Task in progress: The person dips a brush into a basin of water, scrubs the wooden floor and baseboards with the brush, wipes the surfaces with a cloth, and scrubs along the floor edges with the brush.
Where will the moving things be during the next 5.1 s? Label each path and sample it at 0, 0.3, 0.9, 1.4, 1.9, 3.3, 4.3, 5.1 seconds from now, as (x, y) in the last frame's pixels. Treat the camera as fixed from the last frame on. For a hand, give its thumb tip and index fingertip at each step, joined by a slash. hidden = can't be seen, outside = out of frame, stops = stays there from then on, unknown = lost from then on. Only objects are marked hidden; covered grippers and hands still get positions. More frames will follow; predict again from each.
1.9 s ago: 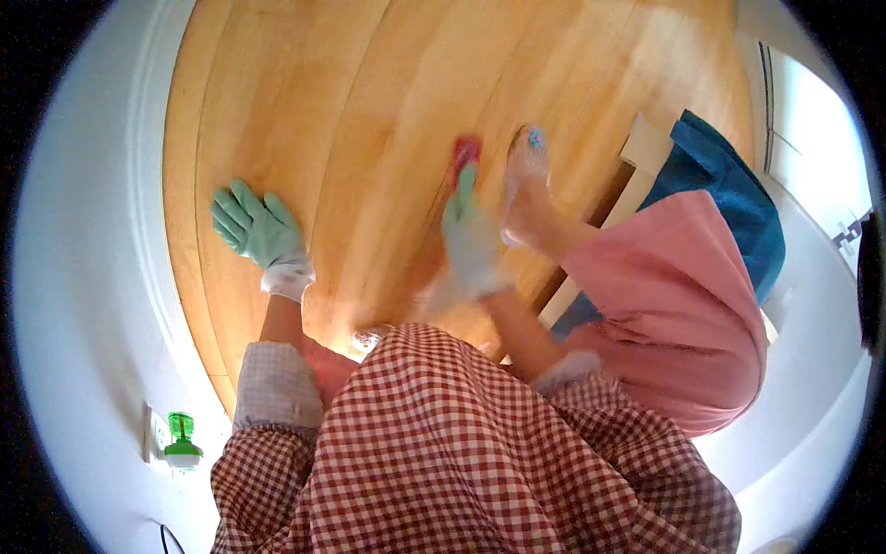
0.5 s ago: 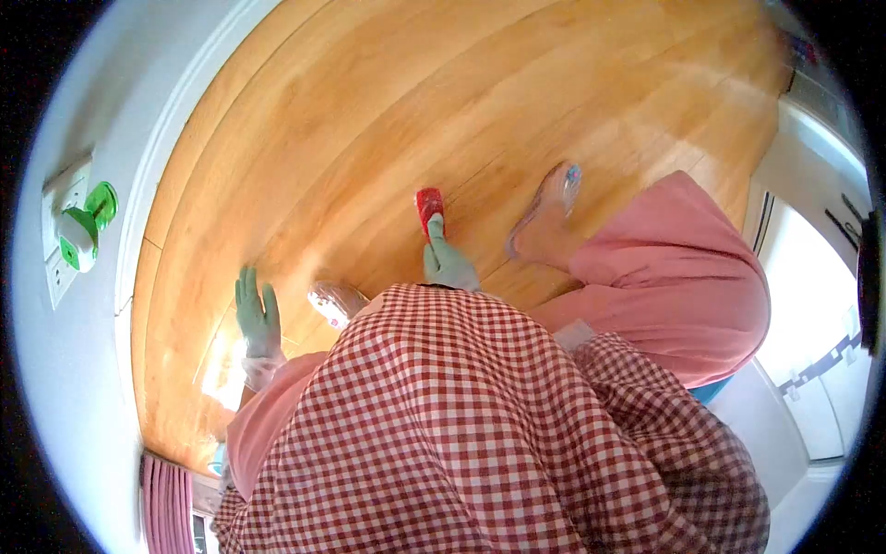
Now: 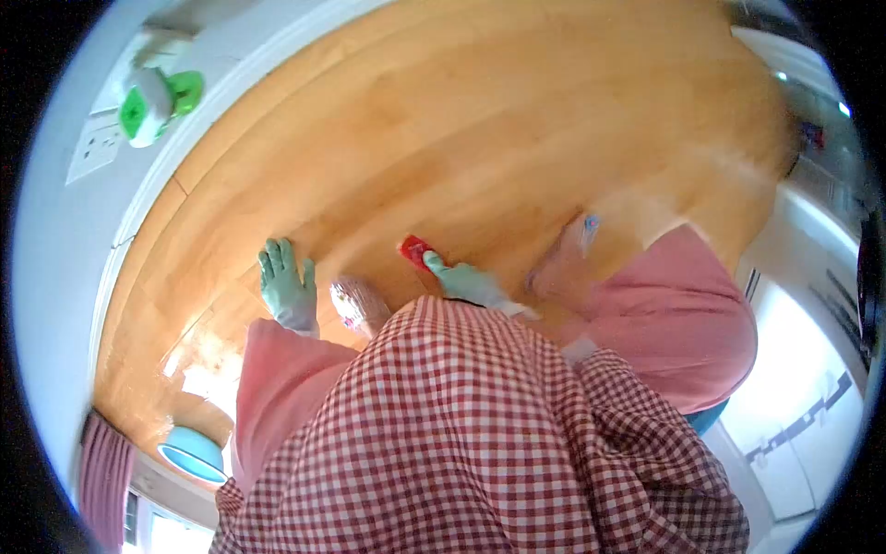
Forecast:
red scrub brush: (417, 252) (565, 51) (324, 72) (302, 92) (408, 29) outside (595, 4) (627, 6)
left hand: (306, 263)/(283, 242) (309, 262)/(281, 236) (313, 254)/(287, 239) (307, 252)/(283, 225) (362, 221)/(313, 210) (406, 191)/(411, 162) (415, 183)/(399, 147) unknown
right hand: (446, 256)/(451, 249) (541, 93)/(549, 96) (342, 70)/(392, 82) (329, 98)/(357, 97) (434, 30)/(457, 44) (605, 18)/(603, 20) (618, 22)/(614, 12) (640, 33)/(636, 19)

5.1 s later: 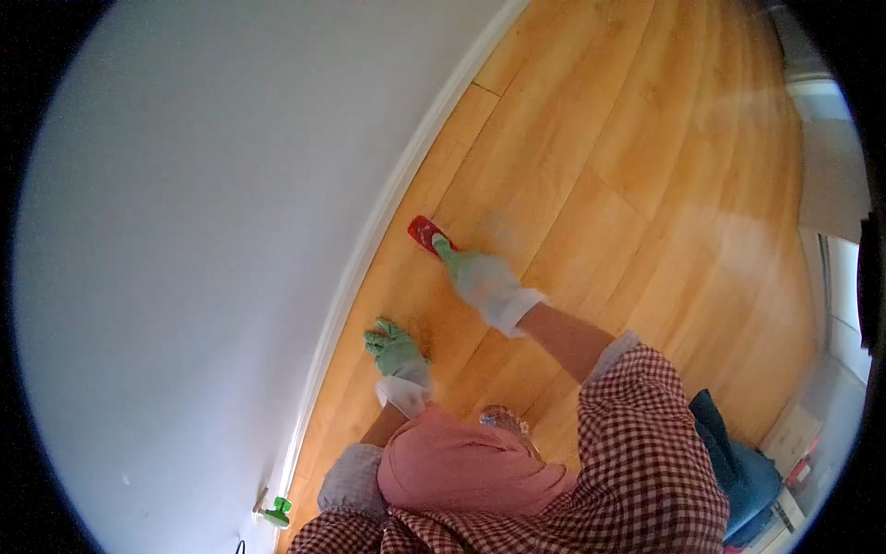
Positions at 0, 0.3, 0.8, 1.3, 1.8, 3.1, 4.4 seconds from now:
red scrub brush: (428, 234) (506, 89) (485, 115) (494, 72) (465, 127) (485, 94) (550, 145)
right hand: (461, 256)/(451, 230) (525, 140)/(527, 128) (502, 143)/(498, 115) (478, 121)/(487, 94) (463, 145)/(472, 107) (499, 127)/(493, 113) (563, 163)/(562, 140)

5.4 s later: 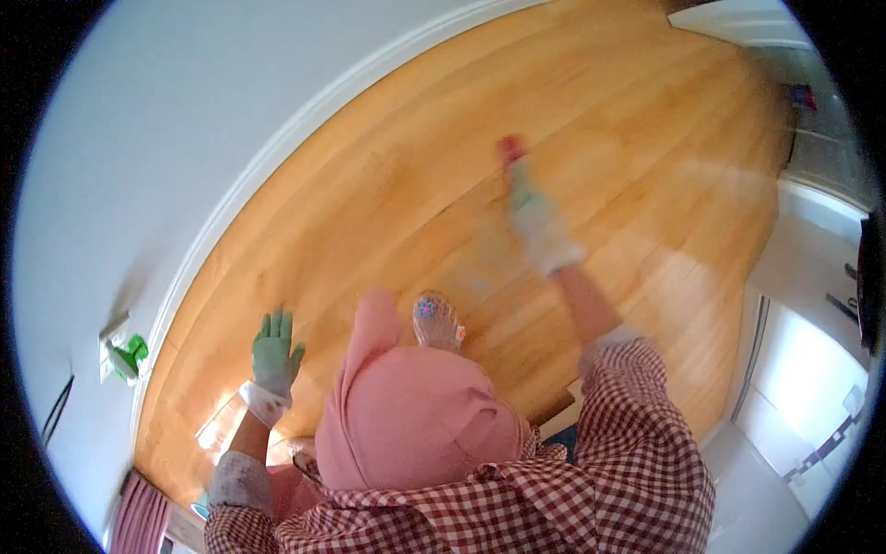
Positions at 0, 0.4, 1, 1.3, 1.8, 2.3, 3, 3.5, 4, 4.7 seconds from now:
red scrub brush: (512, 151) (475, 157) (263, 219) (384, 85) (302, 158) (228, 243) (238, 233) (183, 321) (186, 349) (170, 360)
left hand: (299, 350)/(285, 314) (290, 369)/(278, 338) (247, 465)/(233, 452) (274, 484)/(265, 477) (250, 469)/(241, 458) (242, 461)/(237, 446) (241, 426)/(231, 416) (251, 434)/(239, 426) (242, 436)/(229, 431) (245, 439)/(230, 434)
right hand: (512, 200)/(518, 166) (486, 194)/(489, 192) (283, 226)/(299, 222) (353, 98)/(383, 83) (305, 171)/(317, 153) (233, 251)/(246, 228) (247, 246)/(246, 224) (192, 328)/(188, 315) (194, 356)/(192, 344) (175, 364)/(188, 359)

